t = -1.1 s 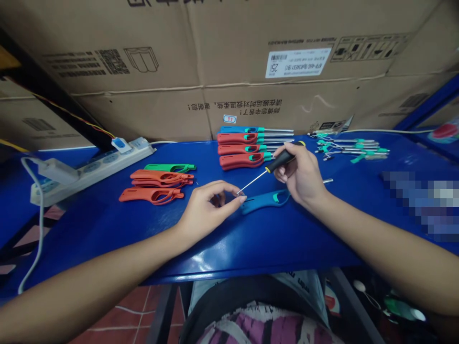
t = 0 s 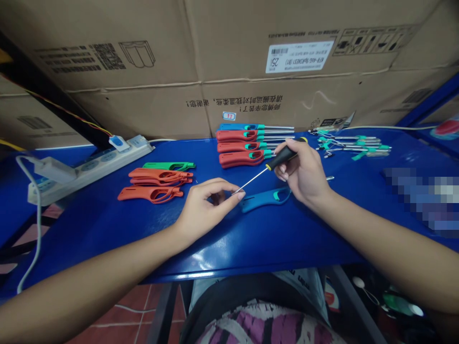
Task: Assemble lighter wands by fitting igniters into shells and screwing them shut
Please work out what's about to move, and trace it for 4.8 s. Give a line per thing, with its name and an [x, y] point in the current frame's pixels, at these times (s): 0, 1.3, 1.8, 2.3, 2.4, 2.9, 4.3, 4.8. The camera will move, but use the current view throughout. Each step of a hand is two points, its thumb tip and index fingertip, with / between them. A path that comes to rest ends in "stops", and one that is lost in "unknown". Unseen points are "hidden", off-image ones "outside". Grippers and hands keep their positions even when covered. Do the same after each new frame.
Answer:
black and yellow screwdriver: [276, 161] [277, 156] [273, 153] [263, 160] [262, 160] [260, 163] [254, 172] [263, 169]
left hand: [244, 195]/[242, 194] [247, 199]/[249, 199] [250, 204]/[251, 203] [252, 207]/[253, 202] [253, 211]/[253, 197] [248, 213]/[253, 198] [246, 212]/[249, 205] [247, 214]/[249, 199]
right hand: [287, 134]/[280, 154] [282, 127]/[279, 146] [266, 145]/[264, 133] [248, 176]/[258, 134] [248, 177]/[259, 136] [248, 181]/[257, 138] [243, 188]/[243, 147] [247, 184]/[259, 148]

